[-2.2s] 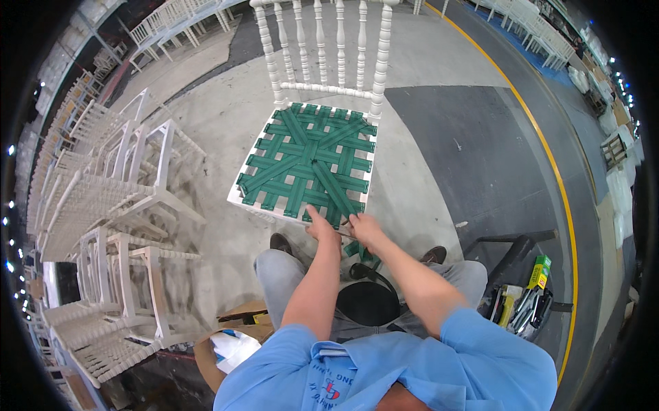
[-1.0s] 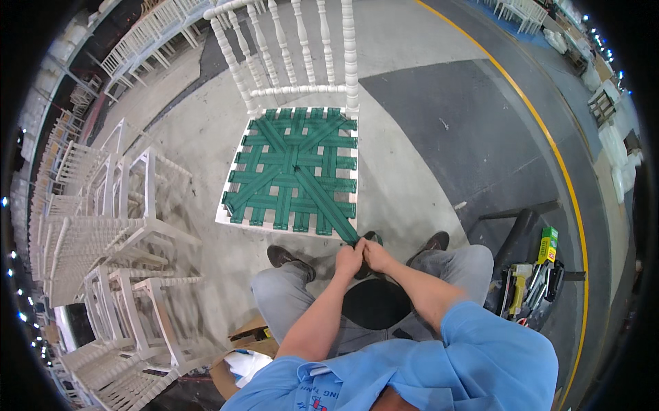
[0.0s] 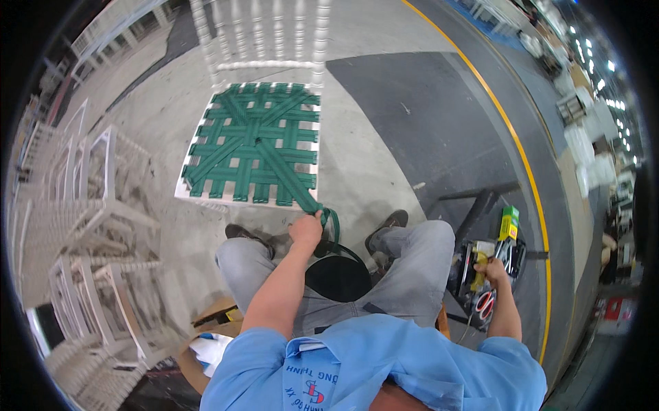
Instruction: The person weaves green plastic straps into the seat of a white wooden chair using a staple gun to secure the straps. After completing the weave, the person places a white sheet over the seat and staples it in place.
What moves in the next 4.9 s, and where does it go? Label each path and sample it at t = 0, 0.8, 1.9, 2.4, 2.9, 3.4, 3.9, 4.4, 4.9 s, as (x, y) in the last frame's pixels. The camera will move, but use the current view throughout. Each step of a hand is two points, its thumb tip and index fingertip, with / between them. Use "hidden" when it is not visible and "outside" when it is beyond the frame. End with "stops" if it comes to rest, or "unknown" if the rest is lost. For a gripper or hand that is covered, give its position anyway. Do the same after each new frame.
green webbing strap: (317, 211) (321, 207) (302, 213) (295, 207) (289, 208) (300, 222) (307, 233) (312, 227) (301, 218)
yellow pneumatic staple gun: (478, 265) (324, 195) (347, 190) (320, 192) (309, 198) (467, 207) (482, 265) stops
red-handled scissors: (485, 301) hidden hidden hidden hidden hidden hidden (487, 300) (489, 249)
left hand: (318, 211)/(308, 226) (327, 211)/(323, 224) (299, 191)/(307, 196) (284, 168)/(294, 171) (281, 170)/(291, 171) (290, 184)/(296, 185) (292, 200)/(298, 198) (290, 193)/(300, 190) (279, 185)/(287, 181)
right hand: (472, 266)/(476, 258) (313, 191)/(321, 193) (334, 188)/(343, 191) (311, 193)/(321, 195) (306, 202)/(317, 201) (457, 195)/(458, 198) (476, 251)/(470, 261) (480, 304)/(495, 292) (478, 251)/(489, 233)

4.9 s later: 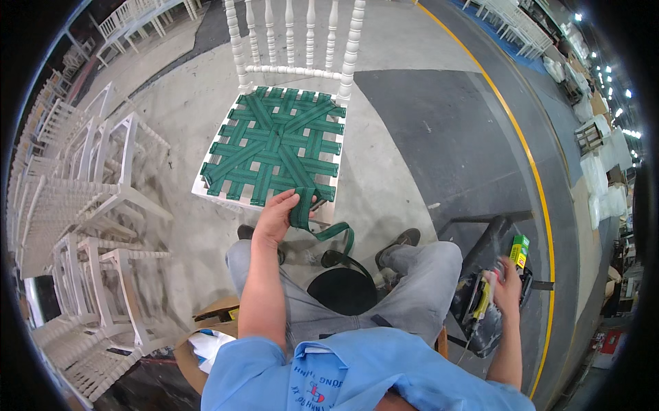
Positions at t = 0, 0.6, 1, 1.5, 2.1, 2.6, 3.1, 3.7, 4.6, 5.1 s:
white wooden chair with green woven seat: (282, 121) (282, 121) (282, 121) (280, 120) (308, 150) stops
green webbing strap: (314, 228) (307, 219) (363, 286) (334, 276) stops
red-handled scissors: (496, 277) (336, 201) (454, 225) (494, 322) hidden hidden hidden hidden (499, 327) (499, 327)
white fabric sheet: (209, 349) (209, 349) (209, 349) (209, 349) (209, 349) (220, 362) (229, 349) (229, 351) (295, 233) (330, 244)
left hand: (295, 193)/(304, 190) (299, 202)/(309, 198) (366, 299)/(373, 292) (255, 189)/(271, 188) (361, 256)/(364, 252) (220, 350)/(218, 353) (231, 349)/(236, 350) (229, 372)/(230, 373) (342, 293)/(336, 287) (288, 221)/(272, 206)
right hand: (485, 278)/(498, 261) (346, 210)/(338, 195) (439, 228)/(455, 210) (486, 322)/(498, 317) (517, 300)/(526, 300) (494, 203)/(504, 189) (493, 215)/(500, 201) (450, 224)/(452, 213) (336, 251)/(327, 240) (379, 259)/(377, 256)

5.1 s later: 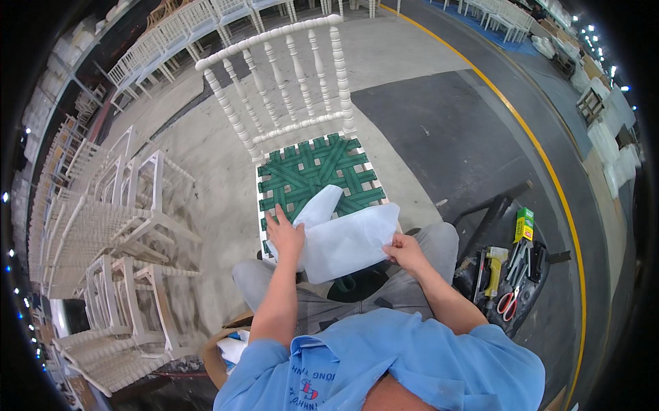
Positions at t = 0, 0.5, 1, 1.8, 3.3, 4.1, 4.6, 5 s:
white fabric sheet: (340, 236) (339, 198) (356, 182) (355, 204) (321, 175) (330, 193) (340, 192) (345, 191)
left hand: (304, 221)/(290, 210) (254, 173)/(262, 172) (304, 206)/(311, 205) (361, 251)/(370, 251) (262, 224)/(267, 226) (263, 259)/(258, 257) (376, 226)/(379, 207) (384, 231)/(382, 211)
right hand: (386, 247)/(384, 245) (413, 174)/(411, 175) (410, 178)/(406, 176) (395, 239)/(390, 237) (382, 179)/(384, 187) (386, 210)/(391, 206) (387, 216)/(396, 209) (487, 241)/(494, 239)

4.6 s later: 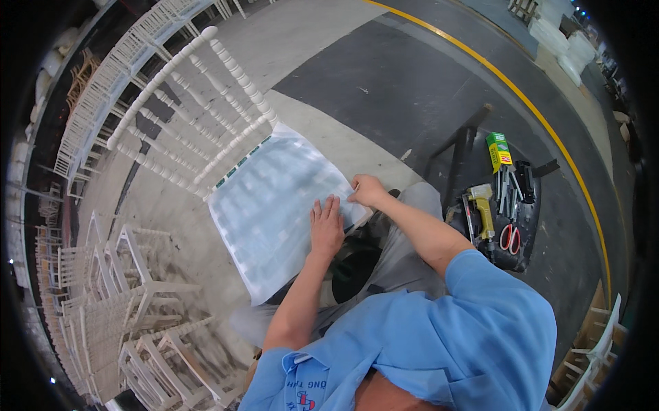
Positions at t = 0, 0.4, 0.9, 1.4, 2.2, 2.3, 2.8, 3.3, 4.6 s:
yellow pneumatic staple gun: (480, 211) (480, 211) (484, 211) (399, 173) (372, 197) (373, 196) (372, 205) (349, 174) (314, 140)
left hand: (340, 218)/(335, 198) (351, 219)/(340, 200) (364, 215)/(359, 196) (362, 217)/(355, 198) (363, 217)/(358, 198) (363, 216)/(358, 198) (361, 217)/(356, 199) (339, 194)/(331, 176) (310, 166)/(305, 152)
right hand: (347, 202)/(354, 190) (458, 185)/(465, 179) (480, 215)/(488, 200) (412, 196)/(397, 169) (394, 207)/(369, 194) (392, 208)/(368, 195) (391, 213)/(367, 201) (370, 185)/(346, 173) (335, 153)/(312, 145)

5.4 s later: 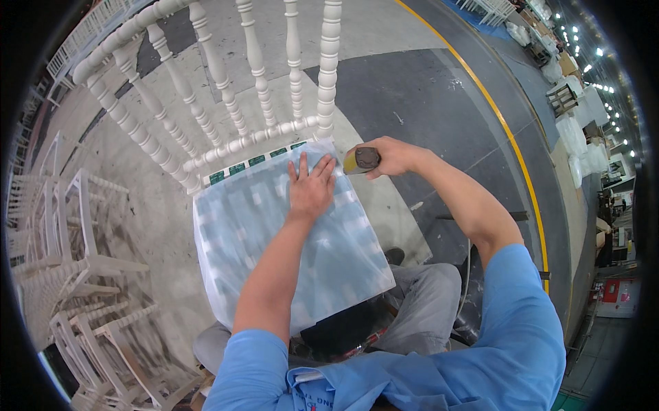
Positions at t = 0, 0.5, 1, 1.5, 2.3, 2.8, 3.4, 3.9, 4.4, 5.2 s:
white wooden chair with green woven seat: (271, 190) (271, 190) (271, 190) (271, 190) (270, 169) (285, 164) (282, 164) (284, 177) stops
yellow pneumatic staple gun: (364, 160) (359, 145) (356, 143) (466, 229) (462, 347) (461, 343) (448, 326) (449, 324) (458, 313) (429, 231)
white fabric sheet: (288, 236) (287, 233) (289, 235) (292, 243) (295, 218) (311, 210) (307, 204) (312, 221) (308, 212) (305, 212)
left hand: (333, 176)/(332, 158) (327, 169)/(327, 152) (329, 168)/(329, 152) (238, 228)/(221, 215) (242, 270)/(241, 273) (273, 272)/(277, 270) (286, 250)/(301, 252) (262, 286)/(276, 281) (275, 288)/(273, 284) (284, 298)/(281, 298)
right hand: (371, 178)/(353, 158) (360, 163)/(352, 146) (349, 157)/(348, 142) (452, 230)/(449, 217) (459, 351)/(461, 334) (451, 347)/(455, 328) (442, 330)/(443, 312) (440, 327)/(440, 312) (449, 315)/(449, 300) (412, 228)/(414, 228)

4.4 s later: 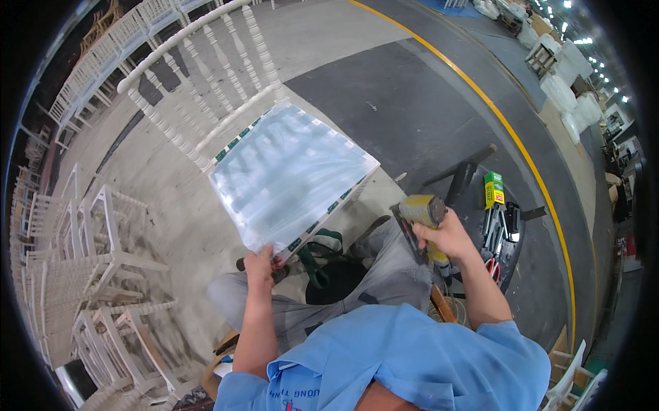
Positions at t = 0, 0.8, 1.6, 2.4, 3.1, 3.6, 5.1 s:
yellow pneumatic staple gun: (422, 224) (389, 171) (363, 195) (336, 228) (310, 246) (341, 230) (469, 230)
left hand: (270, 244)/(270, 244) (280, 256)/(279, 258) (283, 256)/(282, 258) (287, 259)/(285, 263) (288, 255)/(284, 262) (284, 256)/(284, 259) (235, 201)/(248, 204)
right hand: (412, 225)/(411, 215) (374, 172)/(377, 173) (348, 194)/(352, 194) (320, 230)/(326, 228) (294, 251)/(301, 246) (327, 231)/(328, 229) (308, 212)/(314, 225)

